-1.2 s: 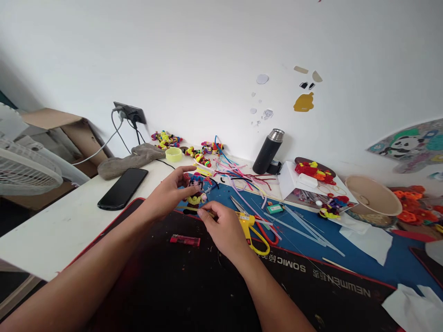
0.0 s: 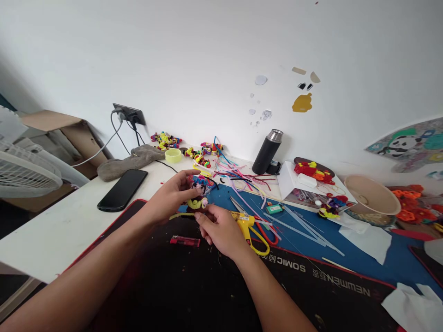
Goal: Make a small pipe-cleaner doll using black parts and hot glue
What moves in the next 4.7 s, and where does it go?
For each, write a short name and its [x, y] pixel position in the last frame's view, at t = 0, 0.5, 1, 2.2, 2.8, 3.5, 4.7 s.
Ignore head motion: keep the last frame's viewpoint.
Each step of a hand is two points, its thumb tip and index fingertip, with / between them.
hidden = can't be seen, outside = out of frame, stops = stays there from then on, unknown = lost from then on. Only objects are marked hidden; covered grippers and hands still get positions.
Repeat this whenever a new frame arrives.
multicolored pipe-cleaner doll: [199, 193] [201, 194] [208, 191] [202, 195] [205, 193] [209, 194] [210, 185]
yellow and black pipe-cleaner strip: [183, 215] [182, 217] [189, 209] [190, 213] [194, 208] hidden [205, 200]
left hand: [206, 189]/[203, 173] [206, 190]/[204, 175] [176, 196]/[181, 191] [194, 206]/[196, 210] [193, 201]/[199, 205] [205, 209]/[208, 201] [206, 195]/[205, 188]
right hand: [193, 212]/[192, 217] [192, 213]/[193, 219] [198, 206]/[200, 211] [193, 211]/[190, 211] [197, 207]/[194, 207] [200, 205]/[199, 201] [206, 201]/[204, 210]

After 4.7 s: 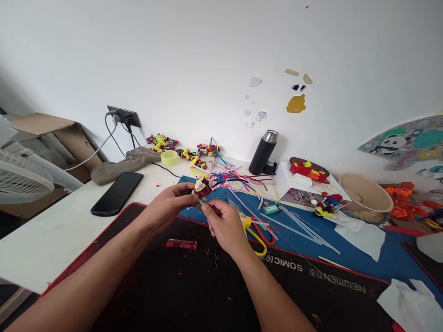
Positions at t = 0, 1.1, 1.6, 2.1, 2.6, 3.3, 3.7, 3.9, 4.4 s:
multicolored pipe-cleaner doll: [206, 186] [205, 190] [201, 194] [200, 188] [198, 187] [199, 188] [199, 189] stops
yellow and black pipe-cleaner strip: [201, 202] [197, 206] [197, 209] [196, 208] [195, 206] [196, 208] stops
left hand: [202, 197]/[201, 189] [201, 198]/[201, 198] [198, 207]/[201, 202] [198, 200]/[198, 197] [197, 198]/[197, 196] [198, 199]/[195, 199] [198, 199]/[195, 200] [199, 199]/[195, 200] [195, 202]/[193, 202]
right hand: [202, 203]/[200, 212] [203, 203]/[201, 210] [198, 210]/[197, 217] [199, 206]/[200, 215] [195, 207]/[197, 213] stops

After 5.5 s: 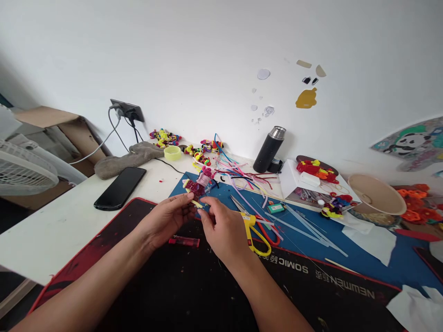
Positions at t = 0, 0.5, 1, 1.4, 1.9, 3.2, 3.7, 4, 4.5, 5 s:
multicolored pipe-cleaner doll: [200, 184] [199, 185] [200, 186] [202, 189] [201, 189] [200, 182] [201, 185] [201, 186] [205, 192] [206, 192]
left hand: [196, 195]/[195, 198] [196, 193]/[194, 198] [195, 197]/[195, 200] [198, 199]/[197, 203] [200, 201]/[200, 201] [198, 194]/[197, 198] [199, 196]/[200, 200] [199, 197]/[198, 201] [204, 207]/[203, 199] [202, 204]/[203, 199]
right hand: [202, 209]/[201, 200] [201, 210]/[194, 204] [200, 211]/[194, 205] [201, 211]/[197, 211] [204, 206]/[202, 210] [204, 207]/[202, 201] [202, 208]/[201, 201] [204, 207]/[201, 207] [201, 205]/[205, 211] [198, 207]/[201, 212]

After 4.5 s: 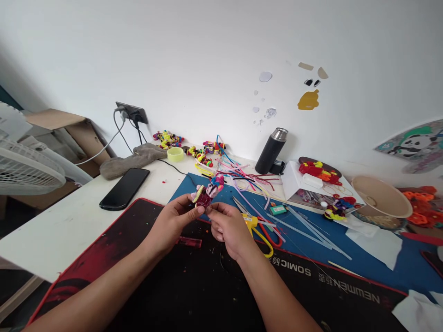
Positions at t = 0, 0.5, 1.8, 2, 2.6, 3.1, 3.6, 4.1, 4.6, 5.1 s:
yellow and black pipe-cleaner strip: hidden hidden [203, 208] [202, 209] [199, 221] stops
left hand: [206, 208]/[205, 200] [204, 204]/[205, 200] [204, 216]/[206, 202] [195, 219]/[193, 200] [192, 224]/[195, 219] [193, 222]/[195, 222] [193, 221]/[198, 220] [194, 220]/[197, 222] [194, 220]/[198, 223] [193, 230]/[192, 215]
right hand: [203, 206]/[207, 211] [200, 208]/[203, 213] [209, 201]/[206, 206] [208, 204]/[209, 210] [203, 213]/[199, 213] [201, 213]/[197, 213] [200, 211]/[199, 215] [199, 211]/[198, 215] [199, 210]/[199, 214] [205, 213]/[202, 218]

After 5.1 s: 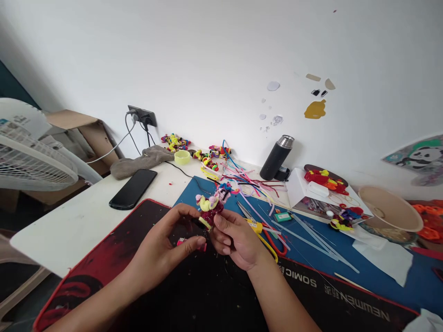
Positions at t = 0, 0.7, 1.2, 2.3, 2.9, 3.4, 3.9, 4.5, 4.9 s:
multicolored pipe-cleaner doll: [215, 202] [214, 200] [219, 196] [214, 200] [213, 200] [212, 200] [214, 199] [202, 192] [202, 192]
yellow and black pipe-cleaner strip: [205, 222] [206, 219] [210, 215] [206, 220] [206, 220] [206, 217] [202, 213] [199, 210] [200, 210]
left hand: [201, 233]/[200, 218] [205, 220]/[205, 213] [209, 221]/[209, 209] [199, 222]/[198, 219] [197, 222]/[198, 220] [198, 228]/[198, 211] [210, 213]/[205, 210] [197, 201]/[195, 202] [197, 201]/[197, 202]
right hand: [213, 216]/[210, 222] [212, 210]/[210, 221] [218, 207]/[216, 214] [212, 213]/[212, 218] [210, 212]/[212, 218] [209, 209]/[208, 211] [208, 208]/[209, 208] [207, 211]/[208, 209] [205, 216]/[205, 207]

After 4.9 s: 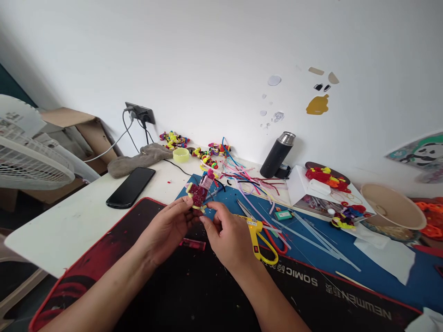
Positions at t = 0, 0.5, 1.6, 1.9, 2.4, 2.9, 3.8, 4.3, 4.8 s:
multicolored pipe-cleaner doll: [201, 191] [203, 194] [210, 199] [213, 200] [202, 188] [204, 191] [207, 194] [197, 184] [196, 183]
yellow and black pipe-cleaner strip: [198, 208] [198, 211] hidden hidden [199, 206] [200, 209] [204, 214] [200, 200] [200, 198]
left hand: [195, 199]/[195, 201] [196, 203]/[199, 203] [204, 211]/[198, 206] [204, 213]/[200, 206] [197, 197]/[194, 198] [199, 199]/[196, 200] [203, 205]/[201, 200] [197, 195]/[191, 196] [196, 193]/[194, 193]
right hand: [204, 215]/[203, 206] [205, 215]/[202, 207] [207, 209]/[211, 214] [208, 212]/[214, 217] [205, 212]/[205, 211] [205, 213]/[203, 211] [209, 210]/[212, 217] [212, 203]/[209, 206] [208, 207]/[203, 199]

